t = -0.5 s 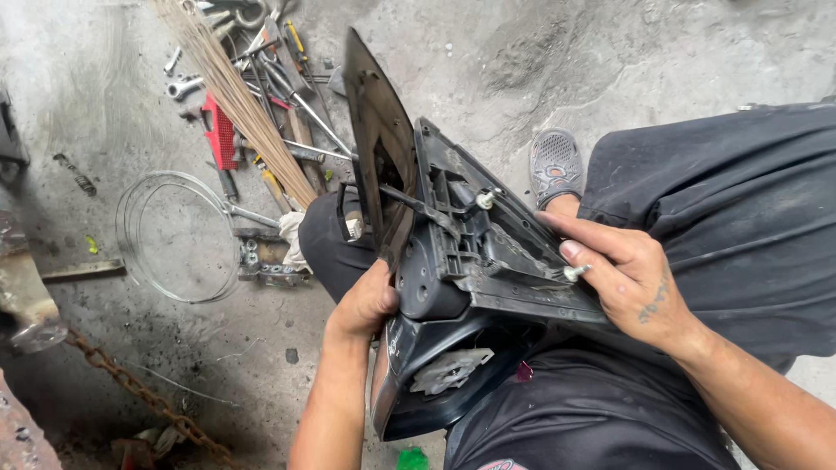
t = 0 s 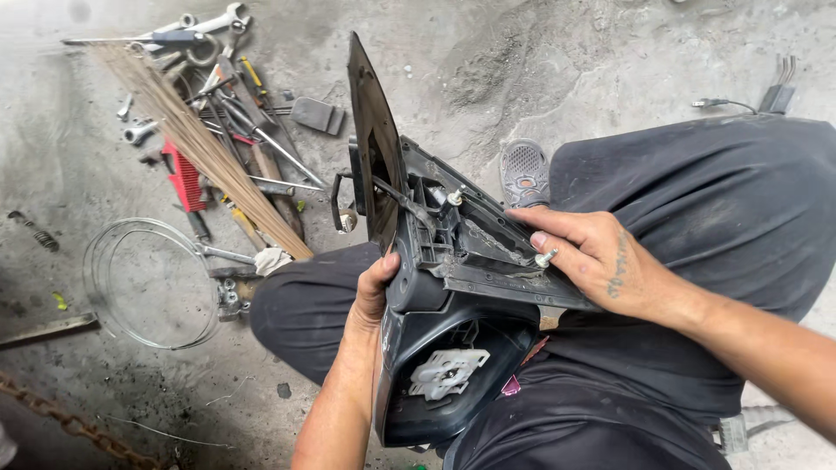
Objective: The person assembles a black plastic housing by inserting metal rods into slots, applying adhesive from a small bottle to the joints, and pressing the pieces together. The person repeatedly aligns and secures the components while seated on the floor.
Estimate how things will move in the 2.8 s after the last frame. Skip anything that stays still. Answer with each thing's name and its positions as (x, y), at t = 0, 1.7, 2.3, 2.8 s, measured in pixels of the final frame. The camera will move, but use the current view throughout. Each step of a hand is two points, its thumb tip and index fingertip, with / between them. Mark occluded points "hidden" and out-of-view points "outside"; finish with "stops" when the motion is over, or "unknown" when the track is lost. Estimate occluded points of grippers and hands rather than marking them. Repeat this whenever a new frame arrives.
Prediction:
black plastic side-mirror housing: (438, 268) (420, 215) (433, 182) (434, 179)
left hand: (395, 252)/(435, 229) (393, 209)/(421, 207) (408, 185)/(442, 188) (413, 177)/(448, 181)
right hand: (539, 244)/(515, 218) (441, 50)/(445, 52) (462, 130)/(454, 113) (460, 121)/(451, 108)

